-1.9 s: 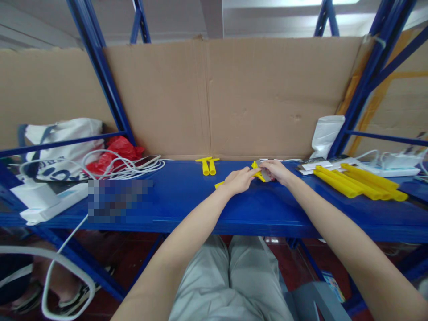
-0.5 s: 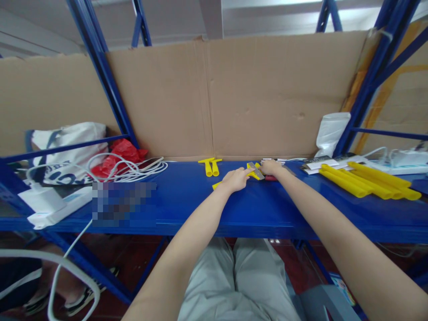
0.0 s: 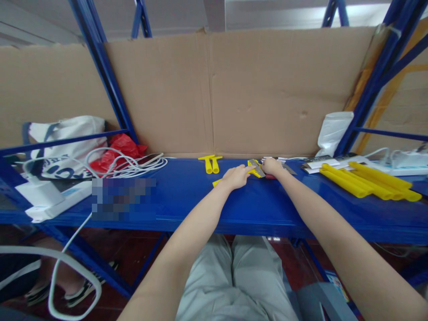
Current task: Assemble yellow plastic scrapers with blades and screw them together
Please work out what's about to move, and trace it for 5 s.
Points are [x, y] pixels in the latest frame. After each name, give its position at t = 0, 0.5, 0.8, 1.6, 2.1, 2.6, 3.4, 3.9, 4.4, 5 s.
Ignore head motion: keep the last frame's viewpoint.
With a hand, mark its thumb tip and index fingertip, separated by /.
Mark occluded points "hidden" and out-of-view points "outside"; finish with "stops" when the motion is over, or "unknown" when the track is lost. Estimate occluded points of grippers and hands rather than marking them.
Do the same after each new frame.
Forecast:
flat yellow clamp plate: hidden [260, 160] [270, 153] [263, 157] [256, 164] [256, 166] [256, 166] [257, 167] stops
right hand: [262, 165]/[263, 165] [266, 157]/[264, 157] [272, 146]/[270, 147] [262, 156]/[262, 156] [251, 160]/[256, 164] [250, 161]/[257, 163] [283, 163]/[280, 163] [276, 163]/[272, 163] [287, 167]/[284, 163] [284, 169]/[279, 169]

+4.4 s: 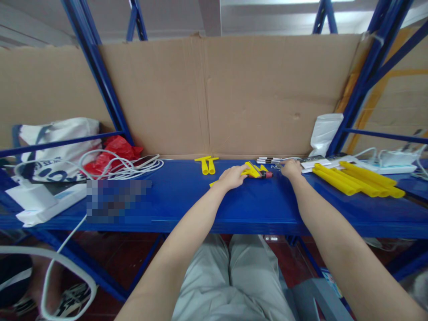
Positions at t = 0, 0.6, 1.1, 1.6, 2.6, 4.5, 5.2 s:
right hand: [281, 167]/[278, 164] [279, 169]/[274, 169] [272, 168]/[271, 170] [267, 167]/[267, 168] [252, 164]/[252, 165] unknown

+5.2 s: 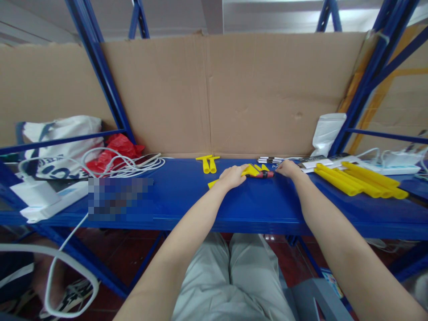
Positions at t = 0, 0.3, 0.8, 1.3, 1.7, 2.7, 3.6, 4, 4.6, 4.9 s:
flat yellow clamp plate: [251, 169] [252, 169] [239, 150] [241, 160] [239, 159] [239, 157] [243, 159] [243, 159] [239, 158] [232, 158]
left hand: [243, 176]/[247, 164] [243, 176]/[247, 164] [240, 163]/[243, 159] [243, 169]/[242, 167] [242, 168]/[241, 166] [244, 167]/[243, 165] [246, 169]/[245, 165] [248, 169]/[247, 166] [242, 167]/[240, 164] [236, 165]/[235, 163]
right hand: [277, 171]/[277, 172] [278, 170]/[277, 170] [277, 167]/[275, 169] [250, 161]/[248, 164] [248, 162]/[247, 164] [248, 161]/[250, 157] [250, 163]/[251, 157] [250, 165]/[252, 158] [250, 163]/[251, 158] [260, 179]/[263, 176]

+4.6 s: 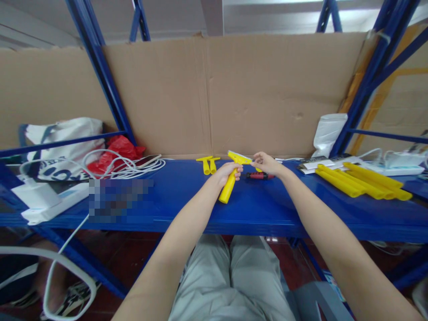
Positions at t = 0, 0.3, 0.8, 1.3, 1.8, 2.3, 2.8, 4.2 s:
flat yellow clamp plate: [239, 159] [233, 160] [228, 161] [227, 161] [228, 164] stops
red and black screwdriver: [257, 176] [256, 175] [256, 172] [263, 154] [270, 148] [267, 149] [267, 149] [262, 152]
left hand: [242, 168]/[240, 165] [236, 166]/[235, 164] [232, 167]/[231, 164] [232, 167]/[230, 164] [232, 170]/[232, 167] [235, 170]/[234, 167] stops
right hand: [250, 164]/[252, 159] [261, 180]/[263, 177] [261, 175]/[268, 174] [267, 143]/[270, 145] [282, 133]/[280, 139] [277, 134]/[276, 140] [277, 134]/[276, 140] [271, 138]/[272, 142]

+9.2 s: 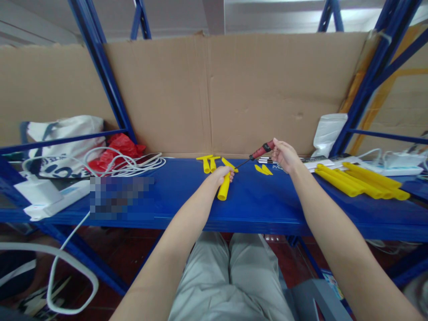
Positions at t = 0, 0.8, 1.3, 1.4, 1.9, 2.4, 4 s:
flat yellow clamp plate: [229, 165] [230, 165] [230, 165] [230, 165] [230, 164] [229, 164] [238, 161]
red and black screwdriver: [261, 151] [261, 152] [260, 152] [261, 151] [264, 154] [254, 168] [249, 174]
left hand: [233, 170]/[235, 169] [234, 170]/[234, 169] [234, 170]/[235, 169] [234, 170]/[235, 168] [234, 169]/[234, 168] [234, 168]/[236, 167] [236, 170]/[240, 162]
right hand: [272, 137]/[277, 145] [271, 138]/[274, 144] [270, 138]/[279, 147] [271, 137]/[280, 146] [271, 140]/[281, 147] [258, 161]/[264, 165] [281, 170]/[276, 165]

